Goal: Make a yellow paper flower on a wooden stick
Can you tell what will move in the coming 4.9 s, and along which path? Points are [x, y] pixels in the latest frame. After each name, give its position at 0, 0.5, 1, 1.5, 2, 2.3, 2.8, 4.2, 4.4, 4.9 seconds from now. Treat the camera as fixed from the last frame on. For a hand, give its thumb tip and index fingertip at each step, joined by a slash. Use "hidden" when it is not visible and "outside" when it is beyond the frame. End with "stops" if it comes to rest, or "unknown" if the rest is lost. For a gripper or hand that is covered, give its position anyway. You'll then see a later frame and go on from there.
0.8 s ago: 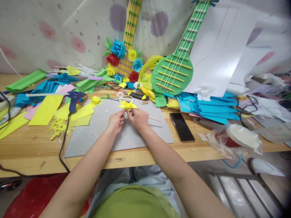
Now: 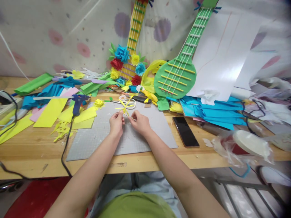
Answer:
yellow paper flower: [125, 108] [124, 108] [124, 109] [130, 108] [128, 109] [129, 109] [124, 109] [123, 112] stops
right hand: [129, 118]/[132, 117] [129, 118]/[131, 119] [128, 118]/[130, 119] [128, 116]/[133, 108] [129, 115]/[133, 109] [129, 116]/[132, 109] [129, 120]/[133, 122] [129, 118]/[131, 120] stops

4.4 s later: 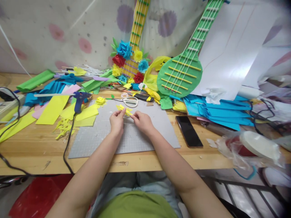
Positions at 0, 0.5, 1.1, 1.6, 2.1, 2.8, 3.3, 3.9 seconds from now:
thin wooden stick: [133, 116] [133, 115] [135, 116] [134, 115] [134, 116] [134, 116] [136, 116] [144, 121]

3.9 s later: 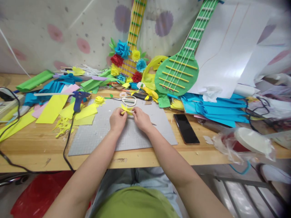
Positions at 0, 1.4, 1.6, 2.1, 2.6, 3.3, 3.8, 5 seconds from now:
yellow paper flower: [126, 110] [128, 110] [129, 108] [128, 107] [130, 109] [127, 116] [128, 119] [131, 118]
left hand: [125, 112]/[124, 114] [128, 113]/[126, 111] [128, 113]/[126, 111] [129, 113]/[129, 113] [128, 114]/[129, 114] [123, 109]/[124, 111] [115, 110]/[118, 108] [132, 120]/[130, 118]
right hand: [133, 113]/[131, 112] [133, 111]/[131, 113] [133, 111]/[131, 113] [133, 111]/[132, 112] [133, 111]/[132, 113] [132, 115]/[131, 115] [132, 119]/[131, 119] [134, 118]/[134, 120]

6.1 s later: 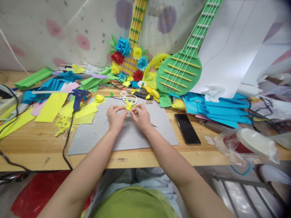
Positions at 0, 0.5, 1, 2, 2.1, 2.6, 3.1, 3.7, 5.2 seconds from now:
yellow paper flower: [129, 107] [129, 112] stops
left hand: [126, 110]/[125, 108] [125, 110]/[125, 110] [127, 111]/[126, 110] [126, 111]/[127, 107] [128, 112]/[128, 108] [129, 113]/[128, 111] stops

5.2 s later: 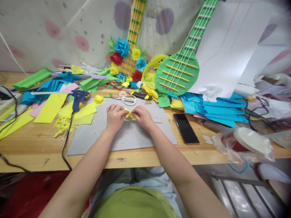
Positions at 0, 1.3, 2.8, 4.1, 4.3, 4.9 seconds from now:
yellow paper flower: [130, 113] [129, 111] [127, 108] [128, 115] stops
thin wooden stick: [146, 116] [146, 119] [140, 119] [145, 117] stops

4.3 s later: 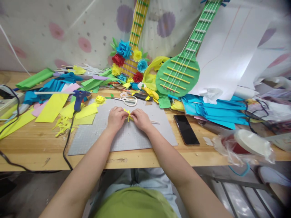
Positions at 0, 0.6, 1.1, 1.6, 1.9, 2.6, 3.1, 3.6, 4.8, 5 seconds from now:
yellow paper flower: [128, 114] [129, 114] [128, 113] [129, 114] [129, 112] [126, 111] [125, 108] [127, 112] stops
left hand: [127, 115]/[128, 115] [127, 115]/[127, 115] [127, 115]/[127, 115] [126, 116]/[128, 113] [130, 116]/[128, 115] [124, 113]/[123, 114] [119, 110]/[122, 108] [123, 112]/[125, 110] [128, 115]/[124, 112] [127, 116]/[123, 111]
right hand: [131, 116]/[131, 116] [131, 116]/[131, 117] [131, 116]/[131, 117] [133, 114]/[132, 116] [133, 114]/[132, 115] [132, 117]/[131, 114] [136, 112]/[136, 112] [131, 114]/[135, 113] [134, 115]/[133, 113] [131, 116]/[130, 110]

